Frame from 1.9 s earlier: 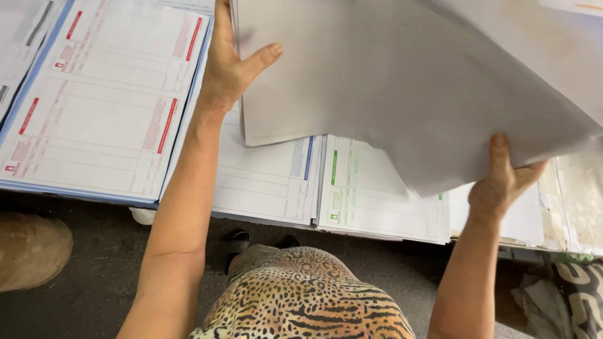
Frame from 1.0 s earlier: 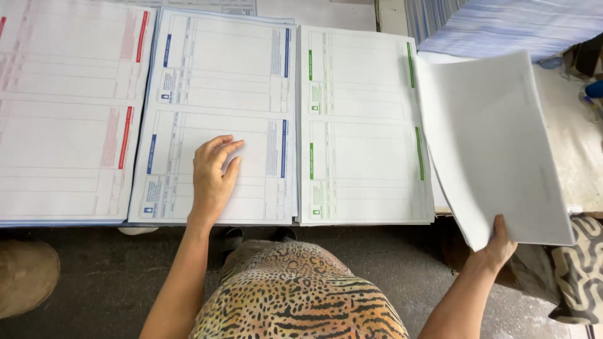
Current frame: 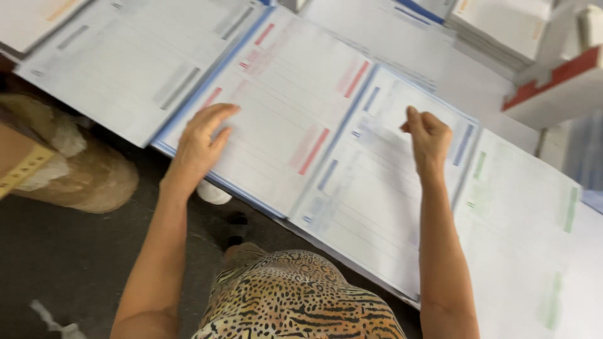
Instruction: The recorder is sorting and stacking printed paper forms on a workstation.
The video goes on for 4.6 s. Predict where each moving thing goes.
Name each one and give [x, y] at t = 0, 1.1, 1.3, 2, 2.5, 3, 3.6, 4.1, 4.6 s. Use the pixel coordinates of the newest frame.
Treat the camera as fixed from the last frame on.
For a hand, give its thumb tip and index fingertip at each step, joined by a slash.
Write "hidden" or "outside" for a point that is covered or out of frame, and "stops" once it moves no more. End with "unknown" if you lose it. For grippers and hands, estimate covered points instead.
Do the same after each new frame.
orange-topped set of printed forms: [33, 14] outside [37, 0] outside [149, 34] [144, 27] outside [314, 104] [303, 110]
orange-topped set of printed forms: hidden hidden hidden [15, 5] [55, 13] [60, 15] [67, 21] [124, 52] [138, 46]
left hand: [231, 133]/[238, 113] [34, 64]/[41, 56] [38, 71]/[28, 64] [144, 122]/[147, 122] [44, 62]/[54, 57] [35, 55]/[18, 53] outside [162, 127]/[164, 130] [150, 129]/[144, 123]
right hand: [410, 110]/[405, 125] [239, 106]/[239, 105] [237, 101]/[235, 102] [169, 122]/[120, 84] [172, 140]/[174, 132] [171, 122]/[188, 131] [286, 138]/[253, 126] [297, 219]/[307, 203] [288, 213]/[291, 203]

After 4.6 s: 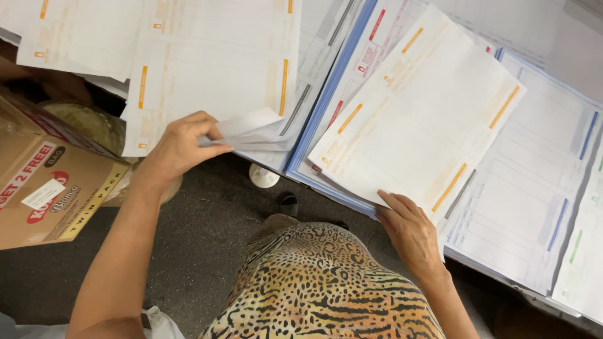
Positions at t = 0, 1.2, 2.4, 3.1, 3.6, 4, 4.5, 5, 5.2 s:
orange-topped set of printed forms: [417, 118] [403, 88] [517, 153] [503, 146] [483, 135] [524, 145] [576, 158] outside outside
orange-topped set of printed forms: [215, 66] [227, 64] [351, 105] [337, 99] [311, 93] [298, 69] [270, 73] [270, 91] [373, 126]
left hand: [228, 148]/[221, 142] [169, 72]/[165, 84] [341, 199]/[348, 177] [324, 172]/[329, 168] [299, 142]/[288, 135] [256, 97]/[247, 98] [226, 84]/[225, 87] [284, 115]/[298, 108] [373, 189]/[392, 190]
right hand: [378, 217]/[380, 206] [378, 180]/[379, 176] [462, 250]/[482, 251] [482, 240]/[479, 234] [477, 206]/[473, 204] unknown

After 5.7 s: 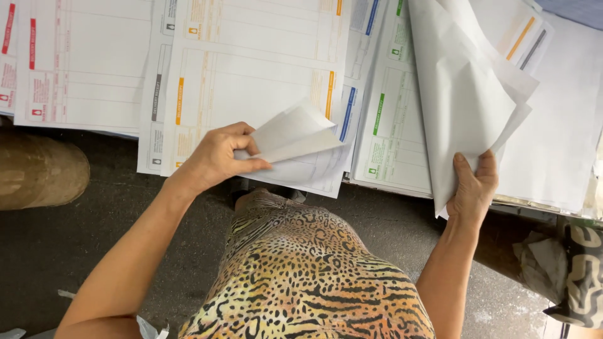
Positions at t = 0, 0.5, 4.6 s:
orange-topped set of printed forms: [471, 85] outside [496, 119]
orange-topped set of printed forms: [259, 80] [369, 85] hidden
left hand: [268, 165]/[257, 162] [382, 174]/[391, 170] [91, 88]/[58, 93]
right hand: [456, 154]/[480, 137] [517, 105]/[530, 91] [509, 149]/[522, 148]

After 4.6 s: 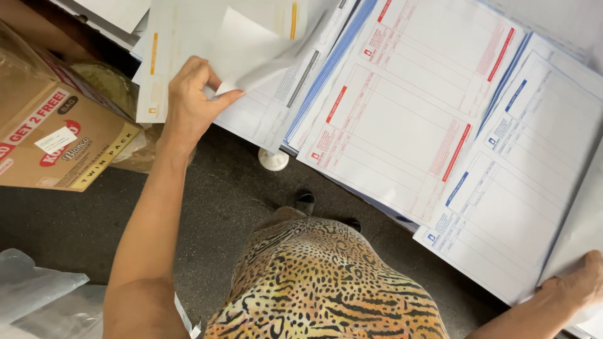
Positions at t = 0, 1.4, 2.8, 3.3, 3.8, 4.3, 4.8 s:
orange-topped set of printed forms: [579, 221] [579, 214] outside outside outside [596, 188] outside
orange-topped set of printed forms: [226, 47] [240, 43] [454, 153] [469, 146] [507, 170] [520, 235] hidden
left hand: [240, 94]/[218, 92] [255, 75]/[270, 76] [421, 226]/[429, 226] [435, 209]/[416, 201] [487, 259]/[489, 258] [512, 261]/[502, 253] outside
right hand: [589, 258]/outside [577, 249]/[593, 244] outside unknown

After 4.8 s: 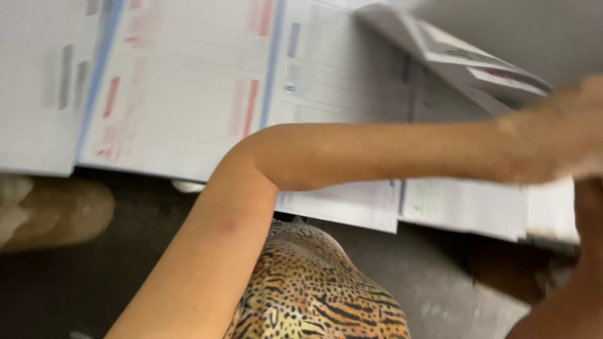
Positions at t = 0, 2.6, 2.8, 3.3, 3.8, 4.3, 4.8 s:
orange-topped set of printed forms: [490, 47] [399, 46] [397, 21] [390, 23] [389, 47] [383, 69] [380, 63]
right hand: [526, 155]/[531, 152] [393, 102]/[396, 85] [395, 80]/[397, 61] [398, 66]/[401, 44] [391, 91]/[395, 68] [377, 105]/[381, 88] [373, 103]/[377, 87]

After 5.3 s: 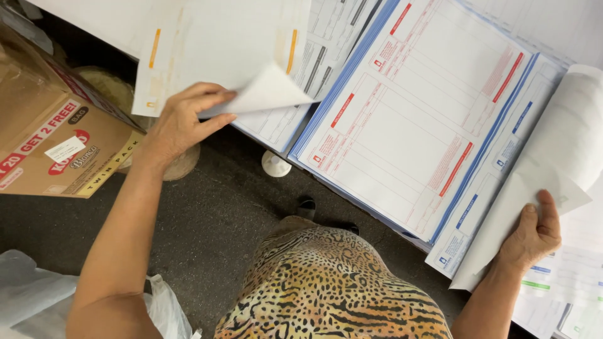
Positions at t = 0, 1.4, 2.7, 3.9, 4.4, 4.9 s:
orange-topped set of printed forms: [551, 169] [553, 192] [556, 184] hidden hidden outside
orange-topped set of printed forms: [226, 47] [367, 54] [448, 124] [419, 121] [434, 134] [491, 151]
left hand: [230, 117]/[228, 105] [215, 125]/[213, 120] [356, 192]/[358, 189] [365, 211]/[363, 208] [368, 187]/[350, 185] [463, 251]/[474, 251]

